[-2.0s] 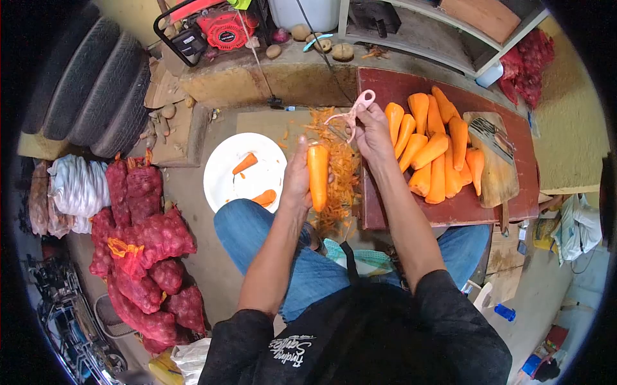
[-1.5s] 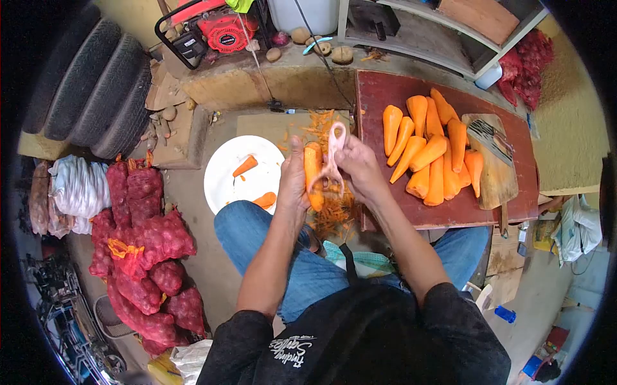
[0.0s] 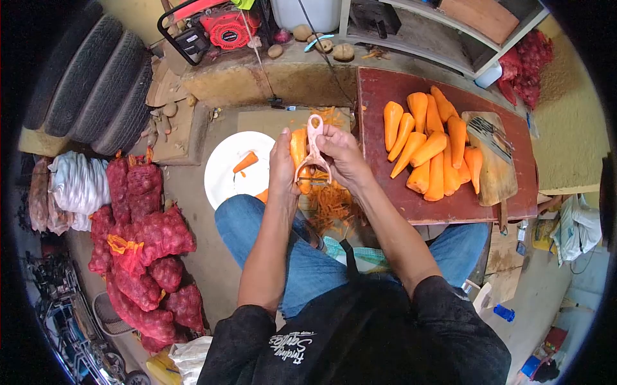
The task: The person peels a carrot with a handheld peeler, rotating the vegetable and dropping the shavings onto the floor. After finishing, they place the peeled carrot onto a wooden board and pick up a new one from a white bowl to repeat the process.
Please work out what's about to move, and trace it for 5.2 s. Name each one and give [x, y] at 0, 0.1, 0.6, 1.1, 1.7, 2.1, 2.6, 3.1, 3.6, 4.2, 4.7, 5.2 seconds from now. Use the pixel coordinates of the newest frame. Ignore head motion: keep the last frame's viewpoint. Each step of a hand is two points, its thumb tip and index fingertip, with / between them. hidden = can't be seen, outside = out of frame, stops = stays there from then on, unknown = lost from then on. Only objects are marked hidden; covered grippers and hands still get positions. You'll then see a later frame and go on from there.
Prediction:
pink Y-shaped peeler: [314, 151] [316, 148] [317, 146] [346, 119] [354, 108] [337, 162] [353, 127] [352, 124] [351, 119] [334, 113] [347, 131] [343, 136]
thick orange carrot: [301, 158] [303, 159] [303, 161] [318, 171] [316, 168] [313, 166] [313, 167] [313, 167] [308, 163] stops
left hand: [283, 130]/[303, 134] [285, 130]/[304, 134] [287, 130]/[307, 134] [304, 137]/[323, 147] [301, 134]/[324, 142] [296, 133]/[318, 143] [299, 134]/[318, 146] [298, 132]/[316, 143] [289, 130]/[314, 140] [289, 130]/[312, 139] [291, 132]/[311, 142] [289, 130]/[309, 137]
right hand: [318, 137]/[312, 131] [318, 136]/[314, 130] [321, 131]/[315, 127] [350, 110]/[347, 110] [363, 96]/[361, 96] [336, 162]/[332, 147] [349, 125]/[353, 117] [352, 121]/[354, 114] [350, 116]/[352, 111] [334, 111]/[336, 105] [347, 126]/[348, 121] [343, 133]/[345, 126]

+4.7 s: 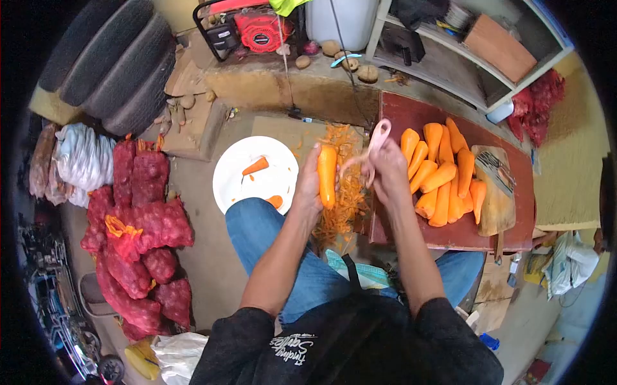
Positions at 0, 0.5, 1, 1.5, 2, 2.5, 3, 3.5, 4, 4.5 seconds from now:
pink Y-shaped peeler: [370, 152] [367, 156] [362, 125] [375, 129] [361, 126] [358, 135] [356, 164] [354, 177] [367, 169] [339, 146]
right hand: [371, 148]/[372, 143] [368, 154]/[369, 147] [364, 124]/[367, 120] [375, 127]/[378, 125] [364, 121]/[365, 119] [360, 133]/[362, 129] [358, 162]/[358, 155] [359, 170]/[358, 162] [368, 172]/[368, 162] [341, 138]/[338, 134]

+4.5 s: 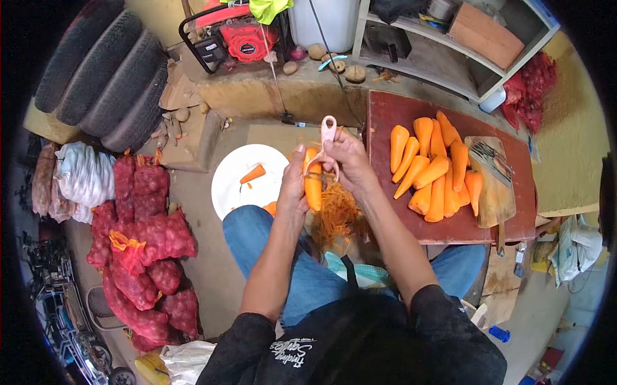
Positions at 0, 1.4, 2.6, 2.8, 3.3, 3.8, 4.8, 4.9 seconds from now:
pink Y-shaped peeler: [325, 149] [353, 124] [375, 134] [365, 143] [367, 143] [361, 147] [376, 144] [374, 148]
thick orange carrot: [312, 179] [323, 181] [337, 174] [339, 176] [338, 173] [340, 179] [331, 188] [331, 188]
left hand: [297, 146]/[319, 154] [305, 149]/[330, 160] [352, 180]/[334, 168] [352, 183]/[335, 170] [351, 186]/[337, 170] [362, 195]/[340, 168] [349, 195]/[342, 177] [348, 192]/[342, 173]
right hand: [326, 141]/[323, 137] [355, 122]/[355, 120] [380, 126]/[378, 126] [366, 137]/[366, 135] [373, 134]/[371, 133] [369, 139]/[369, 139] [380, 138]/[377, 133] [381, 140]/[374, 135]

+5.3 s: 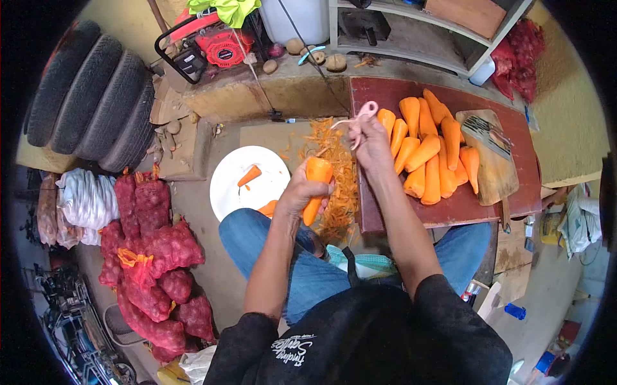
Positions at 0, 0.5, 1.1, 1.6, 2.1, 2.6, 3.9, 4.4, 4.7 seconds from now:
pink Y-shaped peeler: [358, 120] [338, 143] [361, 146] [358, 143] [348, 128] [356, 139] [359, 129] [352, 150] [357, 147]
thick orange carrot: [316, 186] [313, 182] [305, 176] [309, 175] [315, 179] [314, 180] [314, 182] [305, 177] [305, 175]
left hand: [331, 187]/[328, 175] [329, 181]/[326, 166] [322, 169]/[305, 156] [324, 167]/[313, 149] [325, 176]/[324, 152] [311, 168]/[324, 150] [299, 157]/[326, 140] [280, 147]/[314, 139] [277, 151]/[310, 148]
right hand: [364, 113]/[360, 111] [341, 137]/[338, 133] [365, 139]/[364, 137] [364, 135]/[361, 133] [351, 123]/[351, 121] [360, 134]/[358, 129] [363, 123]/[361, 120] [357, 142]/[352, 140] [361, 142]/[356, 137]

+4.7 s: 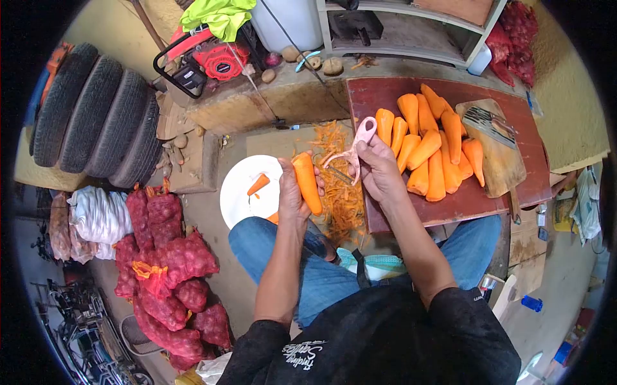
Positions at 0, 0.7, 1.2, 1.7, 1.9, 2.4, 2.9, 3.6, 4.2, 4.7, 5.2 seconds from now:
pink Y-shaped peeler: [355, 149] [334, 136] [355, 122] [333, 137] [338, 135] [345, 123] [332, 130] [349, 139] [335, 137] [343, 170] [339, 155]
thick orange carrot: [307, 181] [315, 186] [321, 186] [317, 184] [315, 183] [317, 183] [313, 184] [307, 183] [308, 182] [301, 175] [297, 171]
left hand: [277, 159]/[310, 153] [285, 157]/[325, 158] [296, 159]/[330, 170] [289, 156]/[325, 168] [286, 158]/[322, 168] [290, 156]/[324, 168] [280, 156]/[324, 160] [291, 155]/[316, 154] [291, 154]/[321, 155] [282, 153]/[296, 155] [281, 167]/[283, 159]
right hand: [358, 144]/[353, 140] [338, 127]/[334, 125] [352, 121]/[350, 117] [336, 132]/[336, 131] [341, 129]/[339, 128] [346, 120]/[343, 117] [336, 122]/[334, 122] [353, 127]/[350, 125] [340, 126]/[337, 129] [344, 168]/[343, 161] [343, 150]/[338, 148]

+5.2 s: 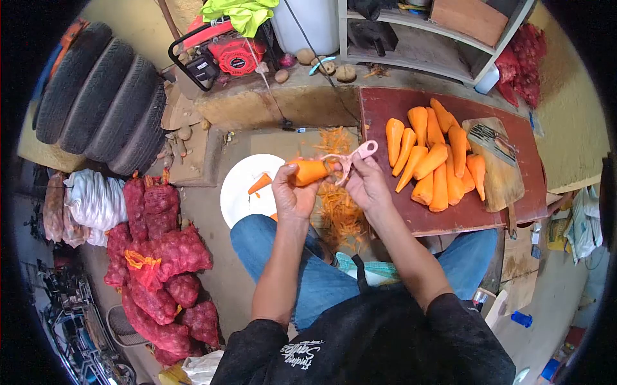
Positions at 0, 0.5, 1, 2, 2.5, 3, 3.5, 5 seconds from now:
pink Y-shaped peeler: [351, 160] [347, 135] [360, 116] [363, 119] [352, 125] [359, 138] [415, 224] [429, 226]
thick orange carrot: [309, 171] [321, 168] [324, 165] [319, 173] [319, 178] [316, 175] [388, 186] [406, 198]
left hand: [294, 166]/[296, 158] [334, 181]/[327, 161] [334, 184]/[328, 164] [319, 181]/[329, 167] [310, 182]/[334, 168] [305, 179]/[331, 164] [394, 191]/[378, 167] [427, 172]/[444, 176]
right hand: [355, 155]/[350, 152] [350, 129]/[349, 126] [360, 109]/[359, 109] [367, 110]/[366, 110] [357, 118]/[354, 117] [360, 134]/[361, 135] [415, 223]/[412, 216] [431, 226]/[428, 220]

